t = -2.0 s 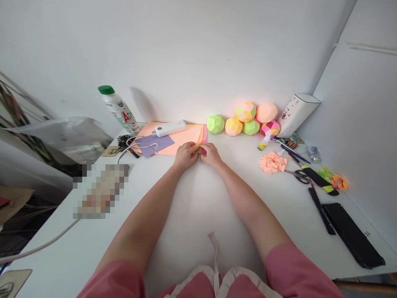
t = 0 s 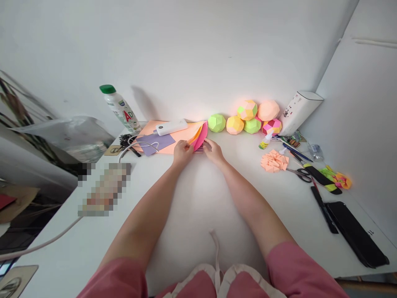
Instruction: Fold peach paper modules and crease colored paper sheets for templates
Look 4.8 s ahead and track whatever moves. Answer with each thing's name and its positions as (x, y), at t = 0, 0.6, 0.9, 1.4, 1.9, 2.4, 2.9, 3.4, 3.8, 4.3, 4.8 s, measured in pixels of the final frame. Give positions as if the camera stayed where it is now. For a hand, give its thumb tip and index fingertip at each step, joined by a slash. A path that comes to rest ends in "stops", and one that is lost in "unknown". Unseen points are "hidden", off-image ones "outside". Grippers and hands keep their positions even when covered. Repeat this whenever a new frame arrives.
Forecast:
left hand: (190, 147)/(189, 151) (194, 147)/(193, 151) (195, 147)/(193, 151) (192, 147)/(193, 150) (194, 149)/(199, 145) (197, 147)/(199, 144) (197, 147)/(199, 144) (197, 146)/(199, 144) (196, 146)/(199, 144) (197, 146)/(198, 146) (198, 145)/(195, 141)
right hand: (205, 147)/(203, 139) (203, 144)/(202, 139) (204, 145)/(205, 141) (204, 145)/(205, 151) (202, 143)/(201, 148) (202, 143)/(202, 148) (202, 143)/(201, 148) (203, 146)/(204, 142) (204, 146)/(205, 149) (202, 141)/(204, 142) (200, 127)/(203, 128)

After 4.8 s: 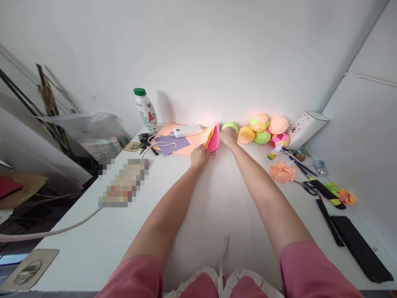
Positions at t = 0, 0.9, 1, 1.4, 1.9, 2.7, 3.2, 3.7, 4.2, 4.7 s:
stack of colored paper sheets: (190, 141) (190, 140) (190, 140) (193, 149) (193, 162) (192, 160) (195, 157) (194, 157) (193, 158) (201, 172)
white power bank: (187, 131) (187, 131) (187, 131) (187, 131) (195, 145) (179, 139) (169, 136) (165, 132) stops
right hand: (215, 133)/(217, 135) (216, 150)/(214, 144) (216, 152)/(214, 145) (218, 163)/(214, 158) (207, 157)/(205, 141) (190, 144)/(181, 136) (174, 135)/(170, 129) unknown

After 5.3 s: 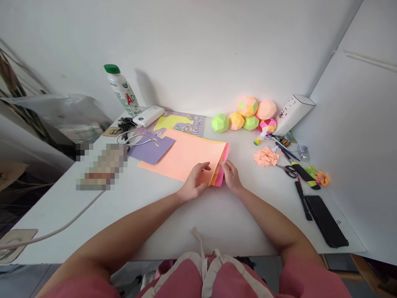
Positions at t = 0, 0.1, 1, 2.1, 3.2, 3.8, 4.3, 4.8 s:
peach paper sheet: hidden hidden hidden (276, 188) (269, 220) (266, 214) stops
left hand: (207, 182)/(210, 164) (213, 187)/(214, 166) (210, 175)/(213, 173) (210, 178)/(202, 159) (202, 176)/(205, 175) (201, 174)/(206, 178) (211, 181)/(211, 174) (210, 182)/(212, 176)
right hand: (223, 164)/(218, 167) (226, 160)/(220, 165) (217, 171)/(213, 163) (326, 214)/(327, 213) (232, 187)/(224, 188) (217, 178)/(216, 177) stops

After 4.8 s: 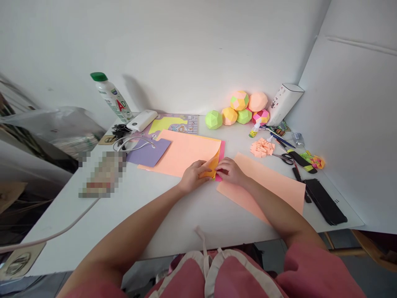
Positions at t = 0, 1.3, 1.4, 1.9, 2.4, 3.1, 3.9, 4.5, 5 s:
golden yellow paper sheet: (213, 166) (215, 157) (217, 157) (230, 157) (230, 160) (234, 160) (236, 169) (260, 182) (284, 195)
left hand: (210, 177)/(211, 172) (207, 175)/(213, 163) (205, 175)/(212, 162) (204, 178)/(213, 163) (216, 182)/(211, 160) (215, 183)/(210, 157) (217, 186)/(219, 172) (218, 191)/(217, 175) (204, 172)/(203, 180)
right hand: (216, 171)/(215, 172) (221, 166)/(217, 168) (224, 165)/(220, 167) (258, 160)/(249, 160) (260, 166)/(251, 169) (267, 170)/(256, 171) (266, 188)/(256, 185) unknown

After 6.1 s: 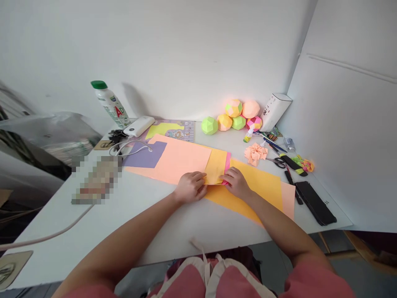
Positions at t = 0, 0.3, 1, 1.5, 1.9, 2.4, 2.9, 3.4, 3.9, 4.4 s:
left hand: (206, 186)/(205, 187) (211, 186)/(205, 187) (212, 181)/(208, 183) (209, 185)/(212, 185) (214, 193)/(214, 187) stops
right hand: (225, 179)/(221, 181) (226, 180)/(220, 184) (224, 187)/(216, 182) (226, 185)/(214, 182) (226, 183)/(216, 184) (218, 186)/(215, 185) (218, 187)/(215, 185) (216, 192)/(215, 186) stops

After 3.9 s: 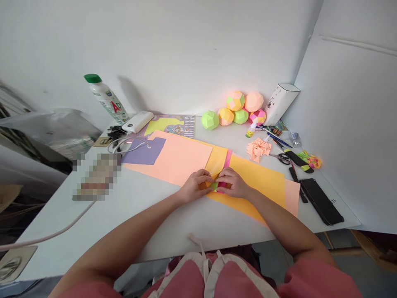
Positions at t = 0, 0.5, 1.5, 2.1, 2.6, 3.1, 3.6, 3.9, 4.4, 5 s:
lime green paper sheet: (214, 186) (214, 186) (214, 186) (214, 186) (214, 186) (214, 186) (214, 186) (214, 187) (217, 180) (222, 173)
right hand: (216, 189)/(215, 183) (216, 189)/(215, 184) (216, 189)/(215, 184) (216, 189)/(215, 184) (216, 189)/(215, 184) (216, 189)/(215, 184) (216, 189)/(215, 184) (215, 189)/(214, 186) (219, 183)/(217, 188) (228, 183)/(223, 186)

